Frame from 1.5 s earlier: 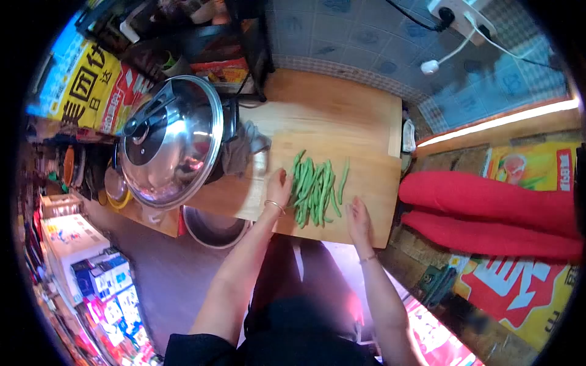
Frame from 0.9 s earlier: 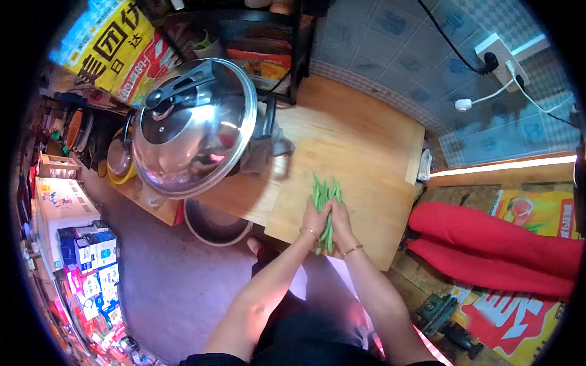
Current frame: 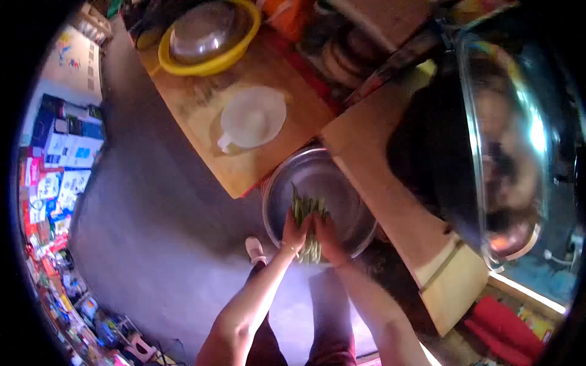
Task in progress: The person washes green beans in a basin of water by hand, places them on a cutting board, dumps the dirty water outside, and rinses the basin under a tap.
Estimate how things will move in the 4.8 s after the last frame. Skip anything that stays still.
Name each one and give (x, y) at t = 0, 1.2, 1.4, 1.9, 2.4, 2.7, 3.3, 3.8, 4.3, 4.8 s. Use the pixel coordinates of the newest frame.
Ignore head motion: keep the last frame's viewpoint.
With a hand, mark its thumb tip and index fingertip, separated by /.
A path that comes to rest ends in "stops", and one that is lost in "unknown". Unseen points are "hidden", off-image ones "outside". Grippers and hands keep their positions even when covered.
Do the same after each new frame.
bunch of green beans: (309, 224) (311, 195) (307, 191) (307, 200) (309, 205) (306, 202) (312, 193) (302, 187) (311, 196) (303, 193)
left hand: (311, 217)/(301, 206) (297, 190)/(303, 181) (292, 186)/(305, 183) (291, 177)/(303, 174) (290, 182)/(305, 178) (293, 175)/(309, 174) (319, 204)/(316, 202) (308, 202)/(314, 197) (304, 201)/(292, 195) (308, 188)/(303, 184)
right hand: (315, 221)/(319, 213) (293, 190)/(294, 178) (296, 185)/(298, 173) (307, 178)/(309, 172) (302, 182)/(308, 171) (301, 183)/(305, 175) (312, 203)/(321, 196) (307, 200)/(311, 188) (333, 183)/(336, 173) (301, 184)/(305, 176)

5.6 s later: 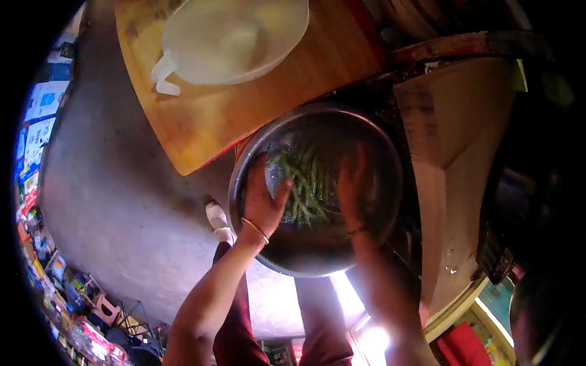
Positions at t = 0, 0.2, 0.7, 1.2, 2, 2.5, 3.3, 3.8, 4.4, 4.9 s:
bunch of green beans: (304, 185) (302, 190) (310, 188) (315, 186) (302, 170) (289, 181) (294, 177) (309, 178) (293, 183) (291, 169)
left hand: (288, 179)/(270, 155) (299, 157)/(289, 139) (277, 161)/(294, 150) (276, 190)/(266, 175) (286, 183)/(306, 180) (282, 193)/(276, 183) (298, 196)/(314, 191) (294, 217)/(272, 196) (282, 175)/(289, 160) (285, 164)/(313, 155)
right hand: (340, 158)/(348, 145) (305, 153)/(312, 137) (280, 167)/(282, 147) (339, 170)/(350, 154) (301, 186)/(312, 171) (339, 198)/(347, 182) (311, 202)/(319, 188) (342, 193)/(356, 175) (292, 173)/(299, 154) (300, 177)/(308, 156)

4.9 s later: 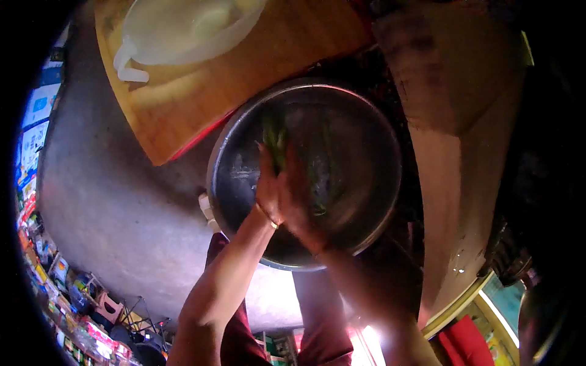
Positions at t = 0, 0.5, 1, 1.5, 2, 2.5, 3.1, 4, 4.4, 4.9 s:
bunch of green beans: (277, 154) (292, 174) (293, 189) (299, 176) (295, 179) (287, 165) (291, 166) (283, 162) (287, 166) (293, 184)
left hand: (270, 149)/(301, 138) (269, 122)/(283, 122) (277, 139)/(296, 135) (285, 170)/(272, 147) (281, 200)/(294, 181) (285, 193)/(296, 184) (277, 192)/(271, 184) (280, 166)/(288, 161) (278, 154)/(252, 132) (272, 142)/(295, 140)
right hand: (288, 163)/(296, 139) (300, 122)/(305, 119) (278, 149)/(282, 128) (329, 147)/(335, 125) (330, 180)/(339, 164) (287, 203)/(300, 185) (326, 182)/(341, 163) (299, 166)/(308, 147) (314, 119)/(320, 119) (283, 148)/(290, 128)

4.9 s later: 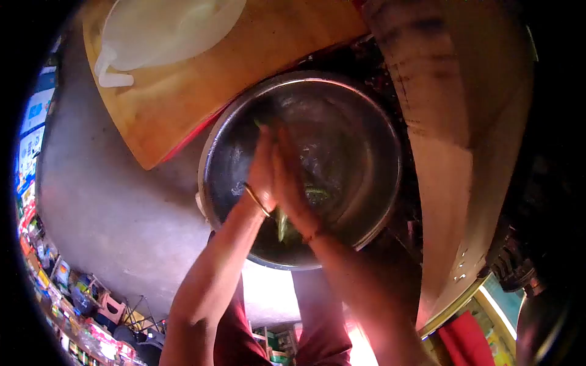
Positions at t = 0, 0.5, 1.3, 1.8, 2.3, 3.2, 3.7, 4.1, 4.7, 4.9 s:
bunch of green beans: (286, 183) (289, 181) (293, 153) (310, 157) (306, 147) (301, 157) (289, 163) (296, 154) (282, 167) (258, 172)
left hand: (263, 138)/(287, 135) (256, 146)/(260, 131) (282, 162)/(307, 155) (288, 202)/(292, 203) (294, 199)/(291, 187) (282, 166)/(260, 149) (289, 172)/(277, 154) (320, 170)/(298, 152) (295, 178)/(295, 155) (274, 186)/(266, 157)
right hand: (274, 145)/(282, 123) (311, 151)/(328, 128) (293, 171)/(314, 144) (326, 193)/(336, 186) (329, 175)/(346, 160) (341, 164)/(362, 145) (333, 182)/(344, 165) (295, 179)/(306, 162) (279, 223)/(282, 205) (296, 197)/(301, 184)

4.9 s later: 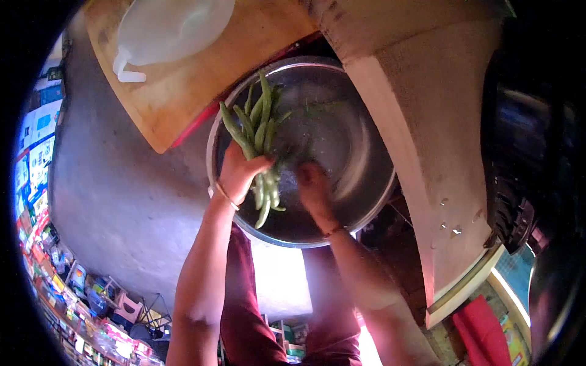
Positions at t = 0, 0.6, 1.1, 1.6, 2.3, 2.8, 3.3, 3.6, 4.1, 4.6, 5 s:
bunch of green beans: (258, 148) (264, 160) (265, 147) (277, 141) (316, 142) (324, 160) (361, 199) (336, 203) (356, 225) (357, 237) (322, 240)
left hand: (271, 158)/(264, 135) (275, 163)/(256, 147) (308, 168)/(301, 145) (274, 144)/(259, 137) (298, 143)/(283, 128) (338, 192)/(307, 154) (350, 243)/(327, 185) (333, 239)/(320, 192) (299, 163)/(297, 148) (331, 156)/(337, 148) (263, 178)/(264, 169)
right hand: (298, 176)/(302, 163) (318, 142)/(325, 136) (331, 148)/(321, 154) (299, 133)/(314, 125) (320, 145)/(338, 134) (318, 172)/(317, 153) (356, 217)/(350, 193) (330, 221)/(328, 197) (369, 223)/(351, 202) (372, 247)/(346, 224) (321, 264)/(311, 235)

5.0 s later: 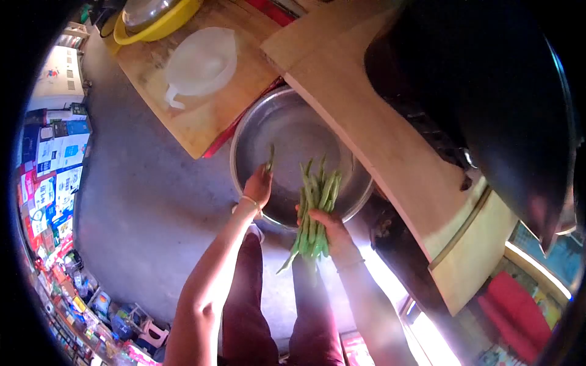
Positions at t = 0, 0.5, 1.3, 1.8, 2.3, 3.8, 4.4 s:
bunch of green beans: (316, 212) (449, 270) (483, 247) (483, 247) (483, 247) hidden hidden
round metal basin: (298, 157) (298, 157) (294, 175) (297, 190) (310, 230) (397, 362) (470, 343)
left hand: (270, 176)/(271, 170) (440, 286)/(444, 268) (261, 208)/(254, 207) (260, 231)/(258, 227) (260, 271)/(259, 261) outside/(382, 362) (479, 346)/(477, 345)
right hand: (311, 219)/(304, 204) (445, 307)/(448, 275) (455, 320)/(466, 313) (346, 365)/(349, 361) (452, 275)/(456, 273) outside outside/(455, 364)

